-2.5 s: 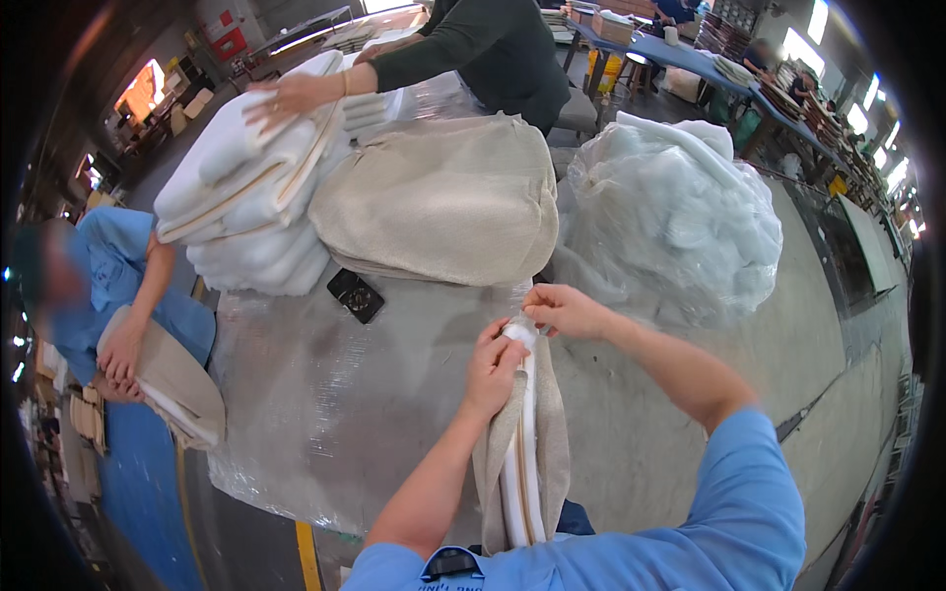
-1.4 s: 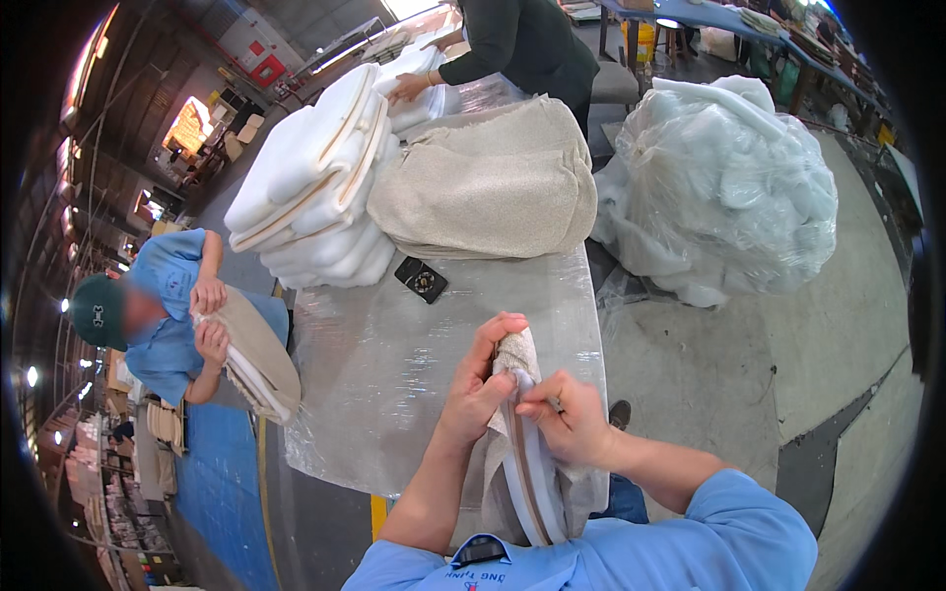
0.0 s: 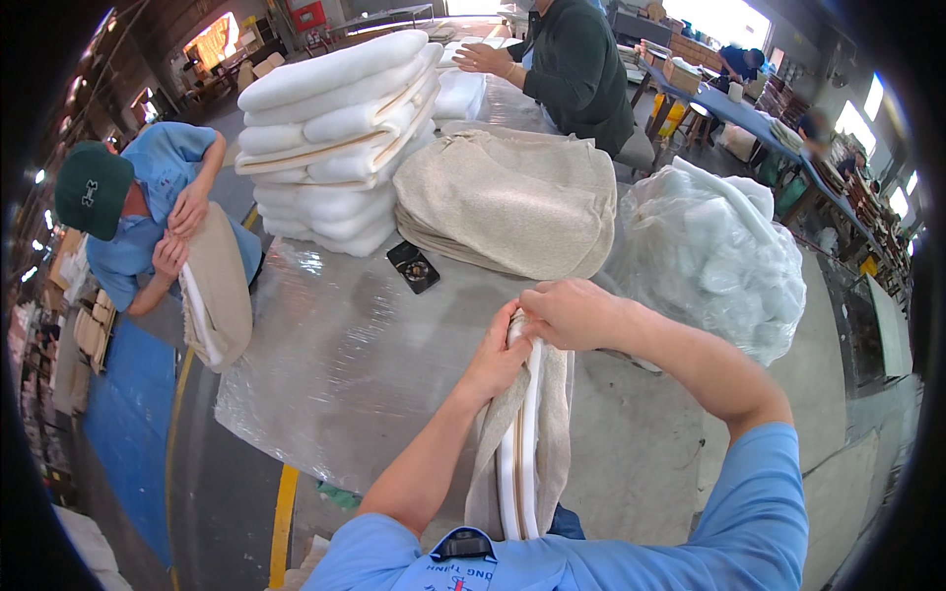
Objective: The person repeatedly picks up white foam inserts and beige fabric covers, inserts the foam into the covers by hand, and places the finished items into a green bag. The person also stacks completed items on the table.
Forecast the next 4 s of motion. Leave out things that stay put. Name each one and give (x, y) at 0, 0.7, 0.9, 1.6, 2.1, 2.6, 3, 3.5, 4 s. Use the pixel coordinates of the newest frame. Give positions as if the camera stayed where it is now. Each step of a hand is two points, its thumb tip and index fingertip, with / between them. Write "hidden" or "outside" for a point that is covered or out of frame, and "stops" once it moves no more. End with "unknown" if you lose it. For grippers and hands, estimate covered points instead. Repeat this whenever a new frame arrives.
white foam insert in beige fabric cover: (522, 431) (527, 425) (531, 427) (501, 419) (503, 421) (509, 423) (511, 422) (499, 418) (495, 414)
left hand: (527, 335)/(521, 300) (550, 337)/(528, 294) (549, 341)/(530, 296) (508, 324)/(512, 306) (501, 344)/(509, 307) (510, 344)/(517, 304) (511, 342)/(517, 304) (502, 314)/(500, 312) (499, 304)/(498, 309)
right hand: (532, 324)/(532, 314) (552, 330)/(563, 318) (548, 331)/(557, 318) (521, 331)/(523, 334) (530, 327)/(527, 332) (527, 332)/(524, 317) (523, 322)/(524, 318) (514, 312)/(512, 315) (511, 318)/(514, 305)

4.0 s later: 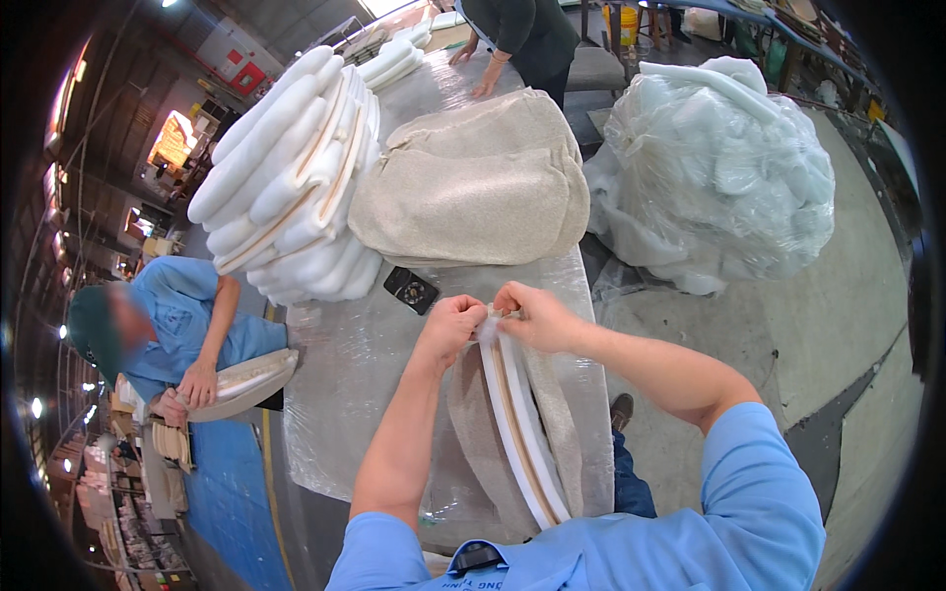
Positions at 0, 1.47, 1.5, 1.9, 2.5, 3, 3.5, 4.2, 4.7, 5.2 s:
white foam insert in beige fabric cover: (514, 423) (535, 427) (535, 426) (535, 417) (536, 417) (538, 416) (542, 412) (538, 414) (542, 415) (533, 409)
left hand: (486, 308)/(488, 313) (521, 325)/(516, 303) (522, 324)/(517, 302) (523, 326)/(521, 301) (524, 325)/(523, 300) (526, 326)/(525, 301) (533, 323)/(532, 298) (532, 323)/(532, 297) (536, 321)/(537, 296) (527, 302)/(527, 293)
right hand: (499, 322)/(498, 307) (527, 319)/(525, 314) (526, 320)/(526, 315) (536, 308)/(531, 301) (534, 308)/(528, 303) (539, 309)/(533, 301) (539, 300)/(543, 300) (548, 310)/(542, 303) (553, 305)/(548, 301) (545, 300)/(536, 290)

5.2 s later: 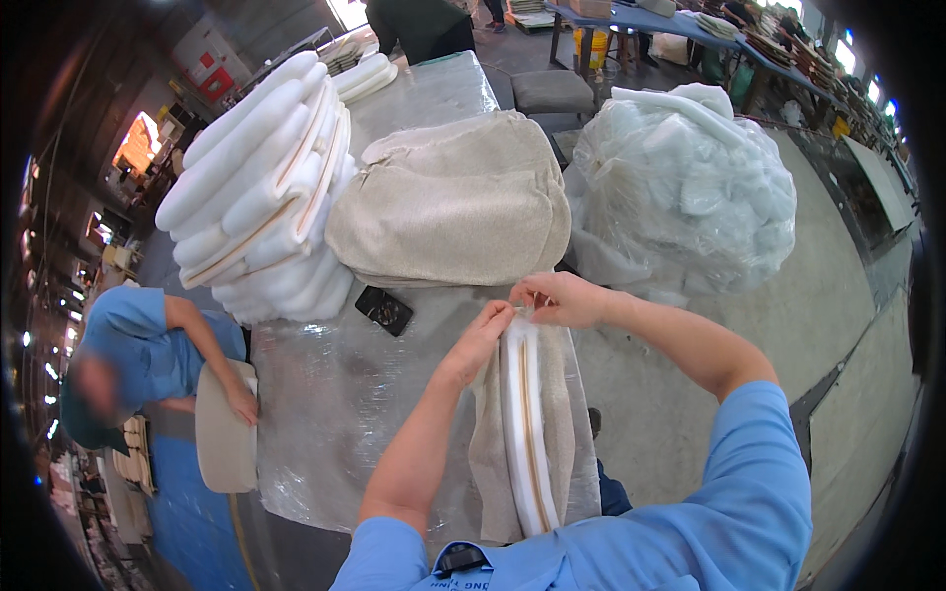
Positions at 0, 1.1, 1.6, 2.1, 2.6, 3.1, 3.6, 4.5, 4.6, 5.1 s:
white foam insert in beige fabric cover: (523, 426) (513, 422) (513, 419) (513, 418) (513, 419) (463, 435) (431, 454) (483, 409) (483, 400) (470, 419)
left hand: (514, 321)/(514, 312) (511, 345)/(507, 302) (511, 350)/(506, 303) (513, 349)/(505, 303) (510, 347)/(503, 301) (396, 320)/(416, 322) (393, 517)/(353, 487) (515, 486)/(491, 465) (513, 488)/(492, 470) (500, 498)/(476, 481)
right hand: (534, 319)/(525, 309) (512, 327)/(514, 319) (514, 318)/(517, 321) (509, 304)/(505, 311) (510, 311)/(520, 313) (472, 480)/(483, 425) (495, 374)/(463, 358) (497, 503)/(506, 492) (495, 472)/(506, 468) (475, 492)/(469, 477)

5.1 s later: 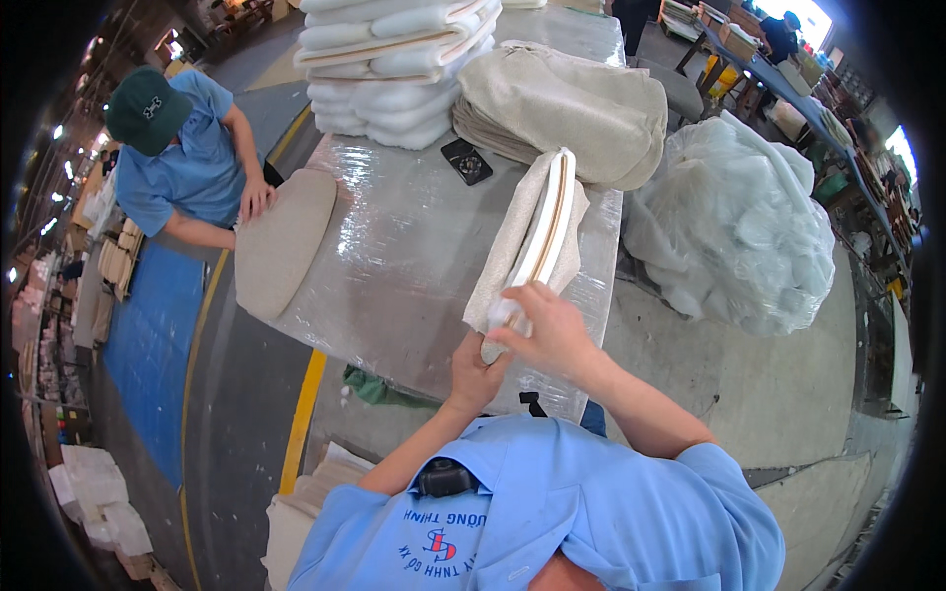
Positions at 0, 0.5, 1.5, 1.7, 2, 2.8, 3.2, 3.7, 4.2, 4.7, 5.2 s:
white foam insert in beige fabric cover: (534, 248) (517, 252) (539, 307) (539, 307) (539, 307) (539, 307) (511, 307) (549, 292) (569, 291) (555, 322) (521, 329)
small white foam scrap: (503, 312) (564, 285) (474, 330) (463, 323) (328, 384) hidden hidden hidden hidden hidden hidden
left hand: (516, 346)/(500, 322) (508, 344)/(487, 312) (472, 317)/(483, 303) (468, 315)/(470, 301) (325, 383)/(322, 379) (368, 411)/(352, 398) (492, 404)/(474, 374) (534, 392)/(517, 350) (558, 394)/(547, 349) (494, 414)/(487, 371) (433, 239)/(440, 226)
right hand: (506, 319)/(507, 302) (554, 281)/(551, 280) (465, 360)/(446, 294) (463, 356)/(450, 287) (478, 338)/(471, 292) (460, 298)/(451, 277) (444, 294)/(437, 285) (527, 395)/(529, 383) (547, 400)/(548, 396) (542, 384)/(516, 336) (490, 311)/(511, 291)

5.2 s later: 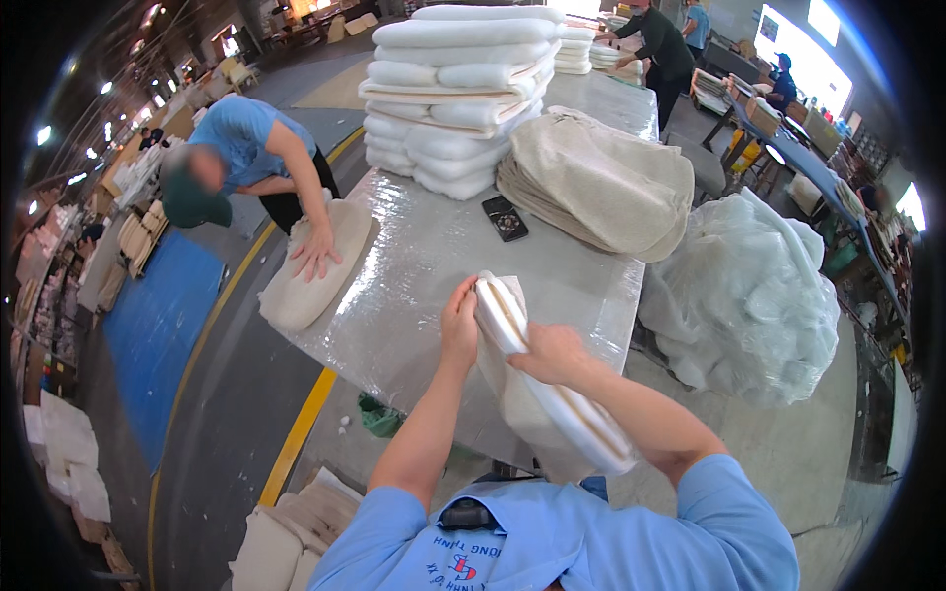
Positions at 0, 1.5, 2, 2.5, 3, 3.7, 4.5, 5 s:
white foam insert in beige fabric cover: (540, 381) (506, 389) (510, 386) (514, 382) (507, 382) (515, 385) stops
left hand: (470, 287)/(477, 277) (488, 275)/(490, 275) (493, 272)/(495, 275) (498, 272)/(501, 277) (498, 283)/(495, 273) (508, 280)/(506, 271) stops
right hand: (514, 362)/(535, 345) (490, 271)/(493, 277) (499, 273)/(498, 276) (503, 287)/(505, 271) (505, 271)/(505, 270) (515, 275)/(517, 276) (515, 275)/(516, 273) (525, 276)/(511, 278)

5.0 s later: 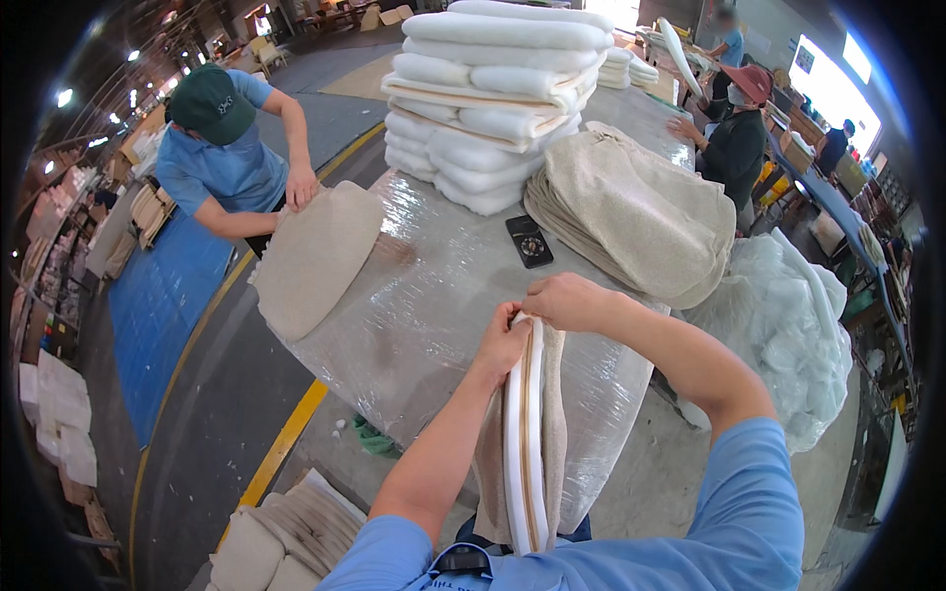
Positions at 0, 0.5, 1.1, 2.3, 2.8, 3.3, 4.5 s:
right hand: (546, 315)/(531, 315) (546, 310)/(525, 310) (541, 314)/(538, 312) (531, 325)/(532, 329) (539, 309)/(537, 308) stops

